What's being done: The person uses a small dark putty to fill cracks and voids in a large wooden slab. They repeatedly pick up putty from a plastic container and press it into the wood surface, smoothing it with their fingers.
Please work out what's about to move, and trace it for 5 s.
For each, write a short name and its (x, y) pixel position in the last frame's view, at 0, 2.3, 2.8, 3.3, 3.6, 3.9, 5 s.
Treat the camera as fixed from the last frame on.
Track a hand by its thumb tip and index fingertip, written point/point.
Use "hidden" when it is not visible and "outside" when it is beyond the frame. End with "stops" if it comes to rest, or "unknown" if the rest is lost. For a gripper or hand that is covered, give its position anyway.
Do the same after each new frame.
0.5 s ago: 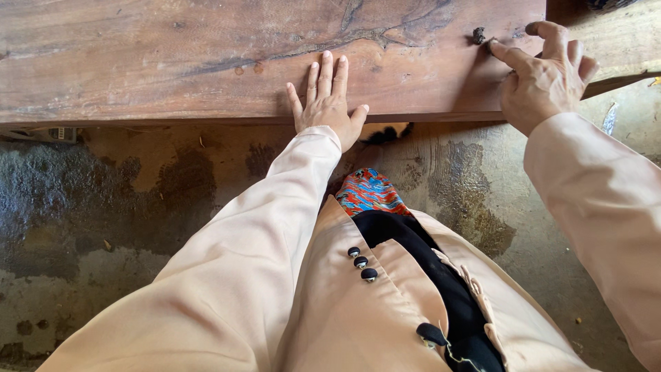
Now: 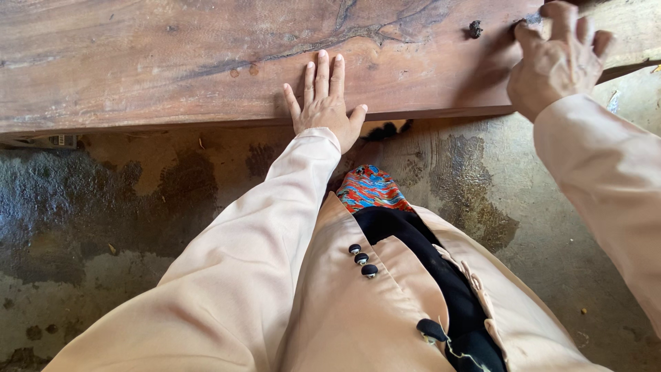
small dark putty lump: (475, 29) hidden hidden outside outside outside outside

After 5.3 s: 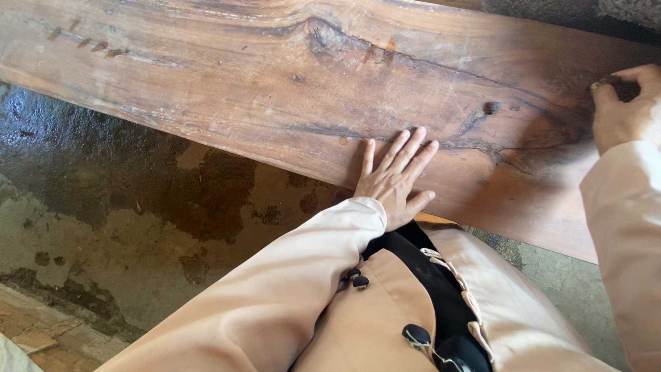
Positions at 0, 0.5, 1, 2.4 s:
right hand: (595, 72)/(611, 63) (595, 117)/(583, 95) (598, 123)/(583, 96) (631, 106)/(607, 82)

